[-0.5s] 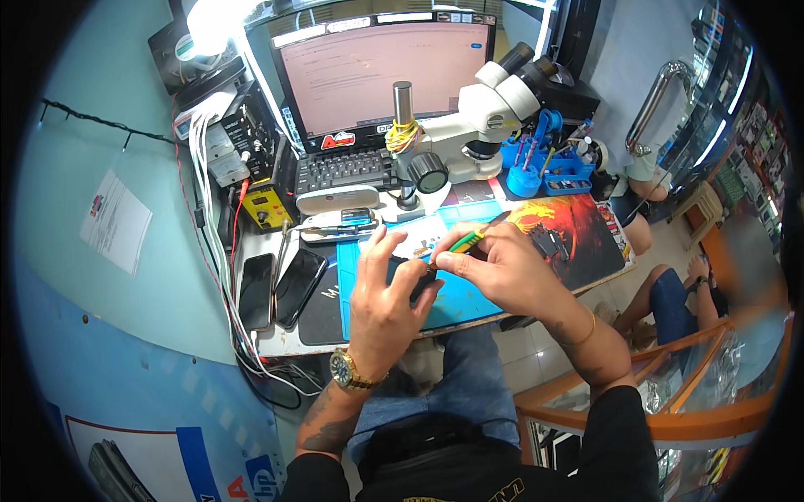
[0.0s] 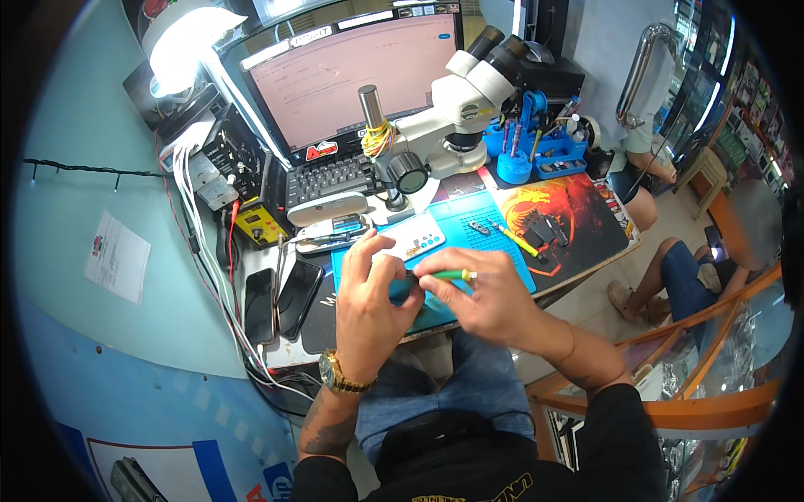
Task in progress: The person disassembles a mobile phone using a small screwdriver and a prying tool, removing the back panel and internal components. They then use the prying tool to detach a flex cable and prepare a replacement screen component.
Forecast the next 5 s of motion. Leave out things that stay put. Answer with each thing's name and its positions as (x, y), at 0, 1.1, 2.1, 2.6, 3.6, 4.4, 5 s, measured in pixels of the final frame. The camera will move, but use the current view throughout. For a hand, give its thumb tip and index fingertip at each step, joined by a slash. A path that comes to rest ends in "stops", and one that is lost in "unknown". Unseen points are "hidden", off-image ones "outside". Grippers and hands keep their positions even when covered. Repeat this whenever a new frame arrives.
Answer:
green-handled prying tool: (447, 275) (447, 309) (436, 278) (419, 251) (426, 259) (465, 239) (623, 244)
phone screen panel with orange flex cable: (402, 287) (400, 294) (389, 295) (395, 295) (396, 295) (385, 337) (404, 329)
black phone frame with silver plate: (406, 285) (416, 290) (314, 331) (287, 347) (306, 328) (350, 289) (562, 221)
left hand: (413, 284)/(394, 275) (404, 289)/(384, 292) (440, 285)/(359, 259) (439, 288)/(372, 274) (434, 295)/(378, 276) (408, 355)/(352, 334) (398, 370)/(376, 339)
right hand: (425, 286)/(423, 277) (425, 309)/(428, 304) (405, 290)/(403, 280) (397, 275)/(394, 270) (394, 271)/(385, 261) (444, 232)/(439, 217) (608, 230)/(610, 218)

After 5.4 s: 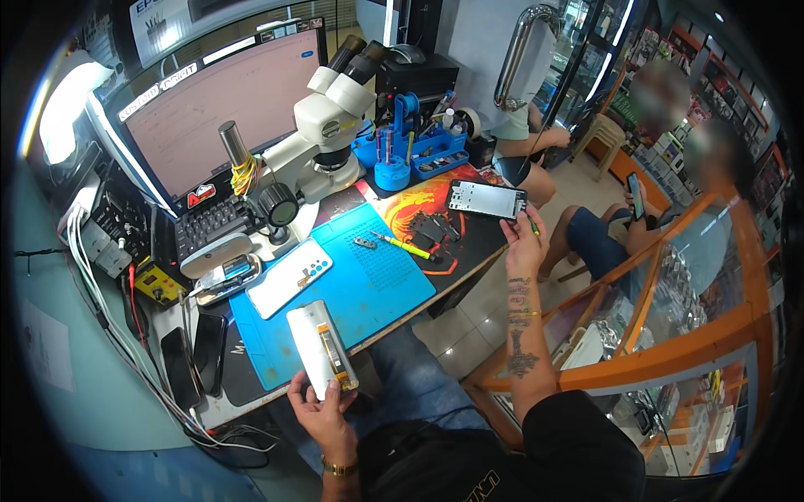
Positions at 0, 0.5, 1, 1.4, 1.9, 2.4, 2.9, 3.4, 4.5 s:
green-handled prying tool: (534, 228) (500, 227) (458, 225) (366, 309) (350, 320) (350, 361) (344, 350) (338, 345) (347, 367)
phone screen panel with orange flex cable: (322, 349) (323, 342) (320, 340) (290, 319) (298, 306) (298, 305) (296, 307) (285, 311) (295, 323)
black phone frame with silver plate: (486, 200) (469, 206) (426, 229) stops
left hand: (332, 384)/(299, 369) (329, 377)/(312, 372) (329, 373)/(319, 374) (307, 357)/(293, 357) (306, 350)/(297, 337) (319, 357)/(297, 334) (321, 361)/(300, 342) (321, 362)/(291, 345) (325, 366)/(294, 347)
right hand: (520, 213)/(524, 207) (506, 215)/(504, 212) (445, 215)/(442, 207) (340, 315)/(334, 303) (327, 324)/(320, 316) (326, 349)/(317, 337) (322, 347)/(319, 343) (320, 352)/(314, 342) (328, 359)/(318, 352)

